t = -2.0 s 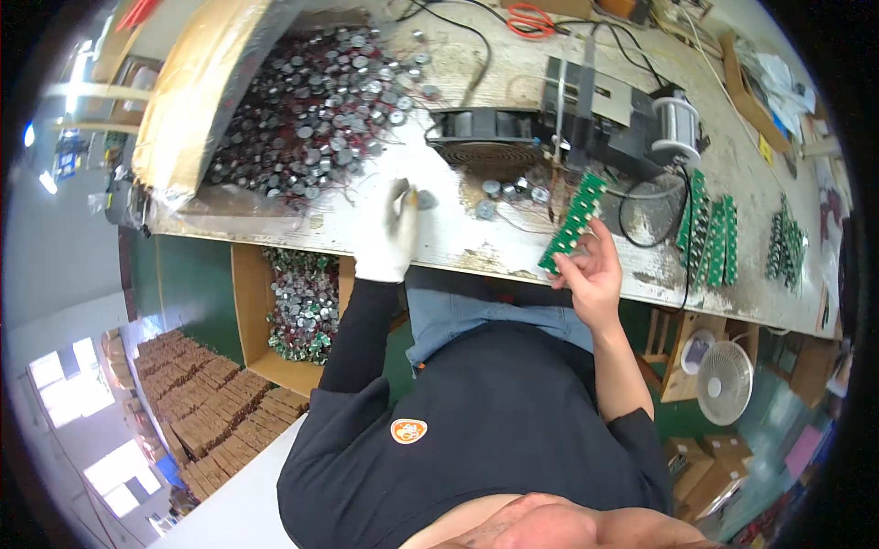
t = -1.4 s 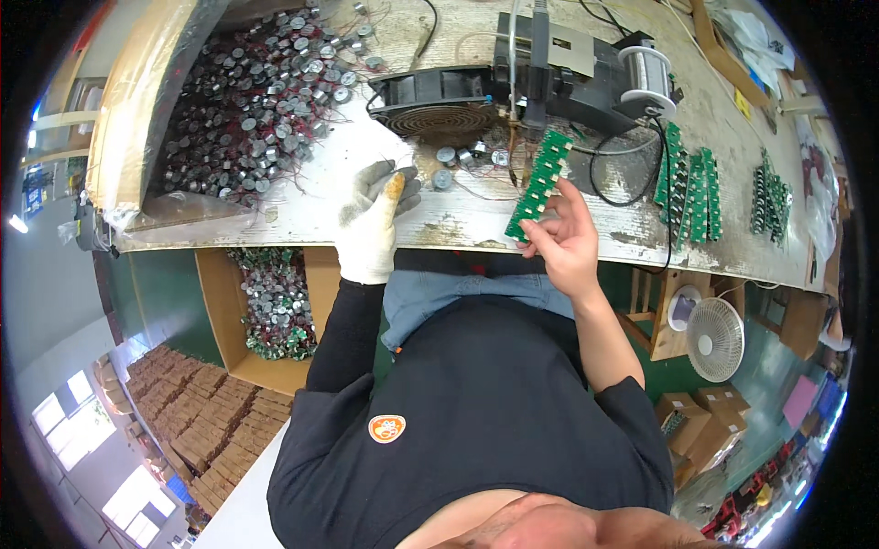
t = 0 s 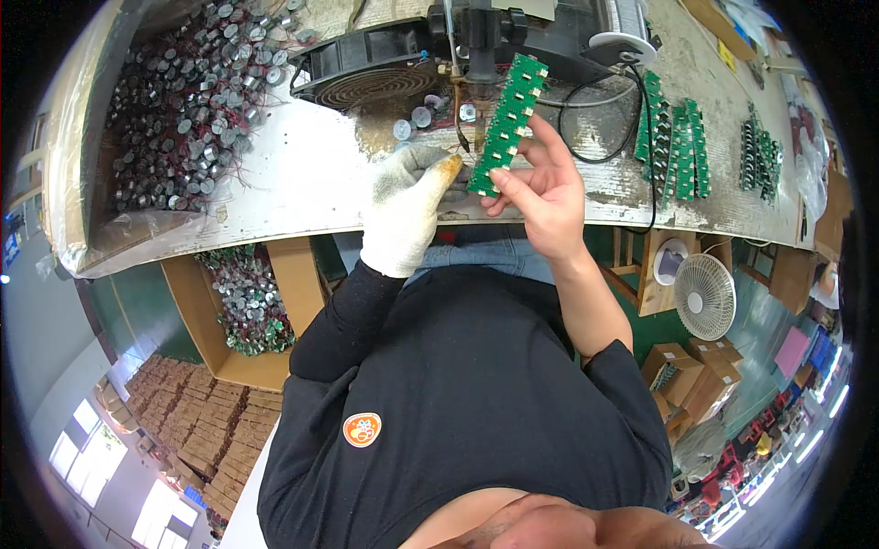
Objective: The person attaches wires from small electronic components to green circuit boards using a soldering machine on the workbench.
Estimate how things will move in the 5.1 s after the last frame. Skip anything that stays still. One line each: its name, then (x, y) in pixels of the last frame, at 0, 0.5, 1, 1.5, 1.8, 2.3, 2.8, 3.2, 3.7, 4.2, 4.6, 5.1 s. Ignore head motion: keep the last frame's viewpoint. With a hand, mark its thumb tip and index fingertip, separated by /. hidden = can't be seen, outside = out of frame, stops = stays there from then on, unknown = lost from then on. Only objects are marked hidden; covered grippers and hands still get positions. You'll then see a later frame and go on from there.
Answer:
green circuit board strip: (508, 125) (505, 126) (503, 129) (506, 126) (508, 130) (522, 132) (520, 123) (527, 117) (531, 116) (526, 119) (514, 126) (508, 127)
left hand: (448, 162)/(453, 155) (449, 164)/(454, 160) (456, 169)/(458, 167) (461, 169)/(464, 168) (462, 170)/(464, 168) (406, 170)/(390, 148) (279, 106)/(282, 101) (276, 100)/(277, 97) (284, 96)/(283, 89) (347, 185)/(347, 174) (399, 180)/(401, 178) (457, 179)/(455, 184)
right hand: (500, 176)/(522, 113) (499, 177)/(522, 114) (497, 181)/(516, 119) (499, 178)/(521, 114) (499, 181)/(522, 117) (511, 177)/(536, 125) (511, 167)/(535, 117) (518, 159)/(544, 110) (518, 154)/(548, 109) (515, 161)/(540, 112) (503, 172)/(529, 117) (498, 186)/(525, 116)

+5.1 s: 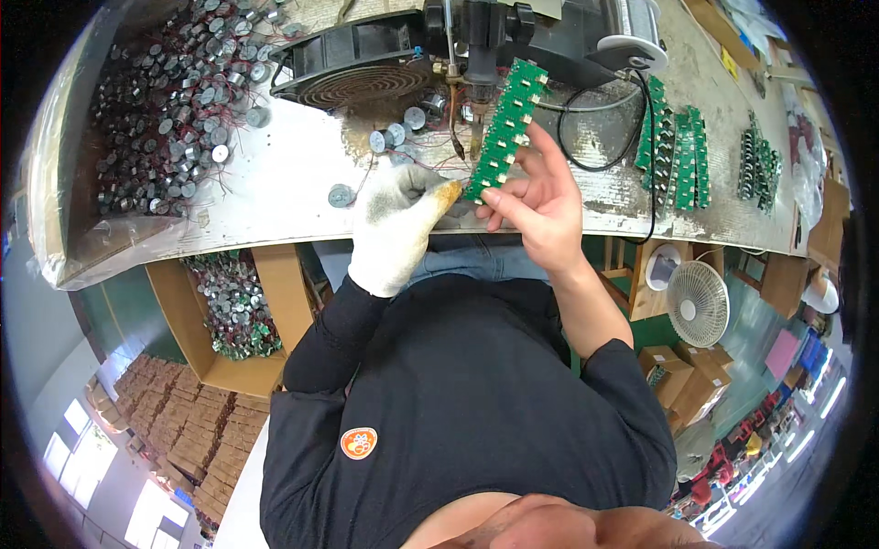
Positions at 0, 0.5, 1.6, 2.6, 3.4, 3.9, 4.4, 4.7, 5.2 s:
green circuit board strip: (505, 132) (513, 118) (513, 119) (510, 119) (575, 207) (528, 306) (264, 226) (206, 167) (194, 167)
round silver component with wires: (341, 196) (341, 195) (342, 195) (343, 195) (490, 209) hidden hidden hidden hidden
left hand: (450, 187)/(447, 191) (444, 178)/(447, 180) (444, 180)/(447, 180) (443, 177)/(448, 181) (404, 214)/(390, 194) (547, 309)/(556, 295) (289, 228)/(293, 209) (210, 168)/(229, 150) (203, 152)/(223, 137)
right hand: (493, 195)/(523, 121) (498, 181)/(530, 107) (501, 183)/(531, 108) (499, 182)/(528, 106) (559, 263)/(586, 188) (609, 291)/(614, 264) (328, 181)/(325, 190) (238, 121)/(241, 137) (215, 121)/(223, 134)

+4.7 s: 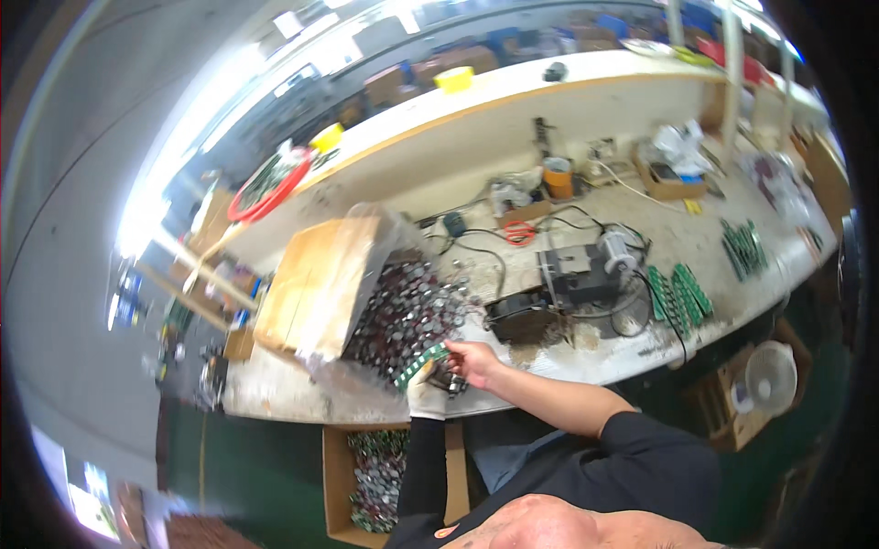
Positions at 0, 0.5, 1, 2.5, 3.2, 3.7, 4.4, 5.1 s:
green circuit board strip: (422, 362) (412, 361) (409, 357) (426, 351) (443, 349) (450, 355) (342, 500) hidden
left hand: (426, 363)/(439, 356) (418, 355)/(431, 350) (414, 357)/(420, 349) (410, 365)/(419, 359) (433, 365)/(432, 356) (454, 353)/(446, 337) (348, 488)/(351, 486) (503, 385)/(485, 371)
right hand: (445, 341)/(446, 351) (431, 338)/(434, 347) (426, 335)/(422, 340) (425, 343)/(428, 345) (436, 355)/(435, 349) (441, 377)/(441, 339) (492, 423)/(486, 418) (547, 438)/(547, 431)

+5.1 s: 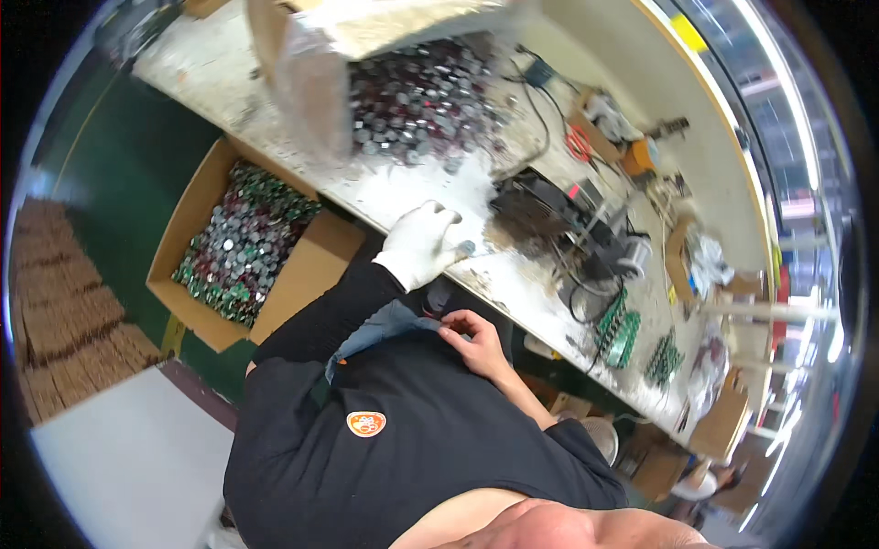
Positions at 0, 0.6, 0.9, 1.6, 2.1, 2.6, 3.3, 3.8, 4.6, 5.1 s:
green circuit board strip: (628, 339) (626, 335) (620, 328) (552, 328) (534, 327) (518, 320) (521, 316) (518, 319) (516, 318) (529, 311)
round silver component with wires: (466, 248) (441, 223) (428, 211) (458, 236) (478, 253) (488, 261) hidden hidden hidden (493, 272)
left hand: (457, 250)/(454, 221) (439, 208)/(438, 203) (428, 177)/(426, 180) (480, 251)/(476, 245) (507, 280)/(502, 280) (520, 291)/(513, 289) (526, 284)/(516, 285) (526, 288)/(517, 288) (517, 290)/(512, 287) (448, 198)/(438, 179)
right hand: (444, 332)/(446, 324) (617, 343)/(627, 347) (613, 340)/(624, 341) (547, 341)/(567, 334) (541, 321)/(547, 315) (528, 316)/(535, 301) (529, 314)/(542, 296) (527, 317)/(539, 300) (523, 317)/(536, 298) (533, 311)/(549, 292)

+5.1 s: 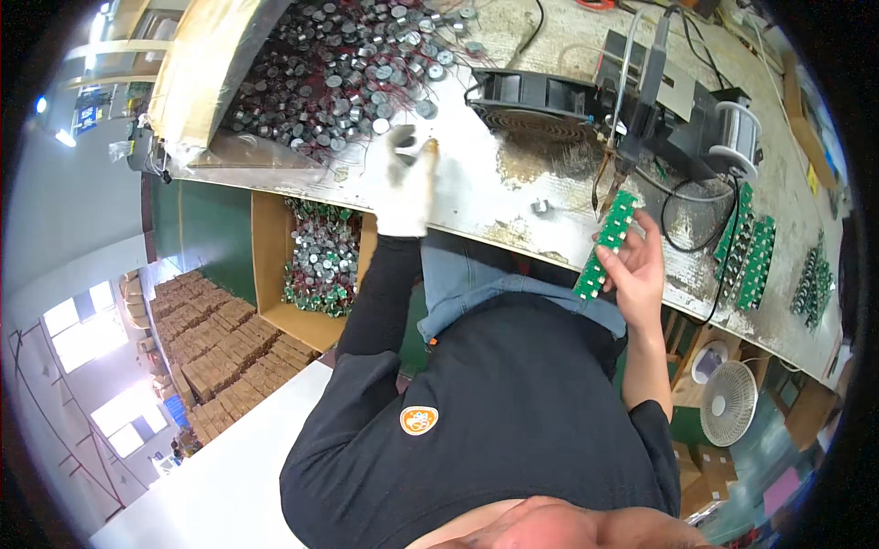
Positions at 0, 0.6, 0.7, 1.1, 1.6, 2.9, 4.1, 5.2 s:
green circuit board strip: (606, 244) (603, 241) (602, 240) (603, 239) (603, 240) (601, 240) (589, 245) (588, 245)
round silver component with wires: hidden hidden hidden (414, 146) (420, 176) (481, 218) hidden hidden
left hand: (434, 145)/(414, 130) (382, 91)/(383, 77) (385, 99)/(383, 90) (434, 185)/(432, 169) (419, 183)/(422, 158) (478, 196)/(481, 185) (566, 217)/(564, 217) (569, 216)/(564, 214)
right hand: (604, 248)/(629, 210) (599, 241)/(626, 205) (599, 244)/(625, 207) (599, 242)/(625, 204) (600, 244)/(626, 206) (596, 246)/(622, 207) (585, 257)/(615, 211) (585, 257)/(616, 208)

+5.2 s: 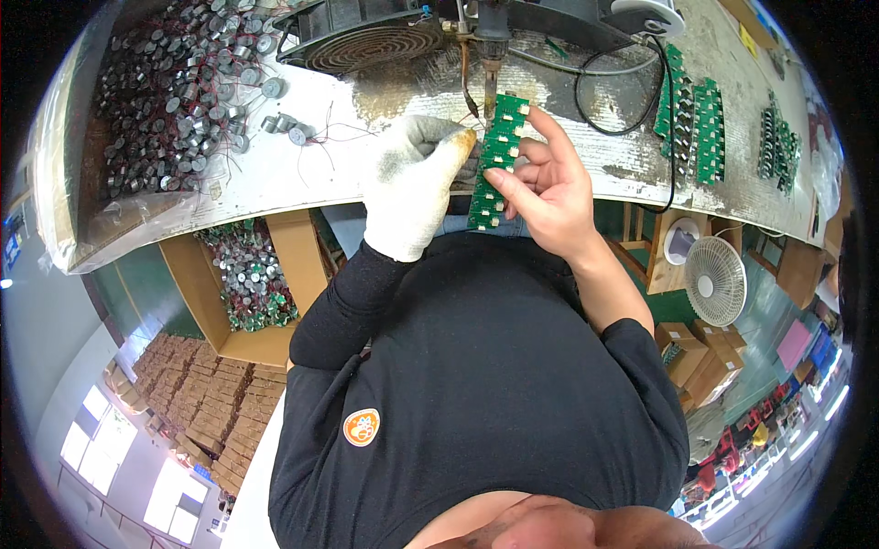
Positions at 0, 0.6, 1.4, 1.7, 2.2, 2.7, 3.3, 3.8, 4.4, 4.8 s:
green circuit board strip: (497, 162) (495, 166) (494, 170) (500, 156) (504, 140) (504, 139) (500, 142) (496, 151) (500, 143) (499, 144)
round silver component with wires: (298, 135) (298, 135) (298, 135) (298, 135) (304, 141) (311, 148) (358, 150) hidden hidden hidden
left hand: (462, 138)/(458, 137) (465, 142)/(458, 139) (468, 148)/(461, 140) (422, 170)/(395, 139) (319, 153)/(316, 125) (287, 146)/(287, 126) (339, 144)/(346, 131) (462, 156)/(461, 156) (461, 143)/(466, 142) (461, 144)/(466, 138)
right hand: (497, 177)/(519, 109) (495, 183)/(519, 116) (495, 185)/(519, 117) (503, 165)/(527, 106) (498, 159)/(531, 93) (497, 158)/(529, 92) (496, 173)/(527, 95) (499, 185)/(516, 109) stops

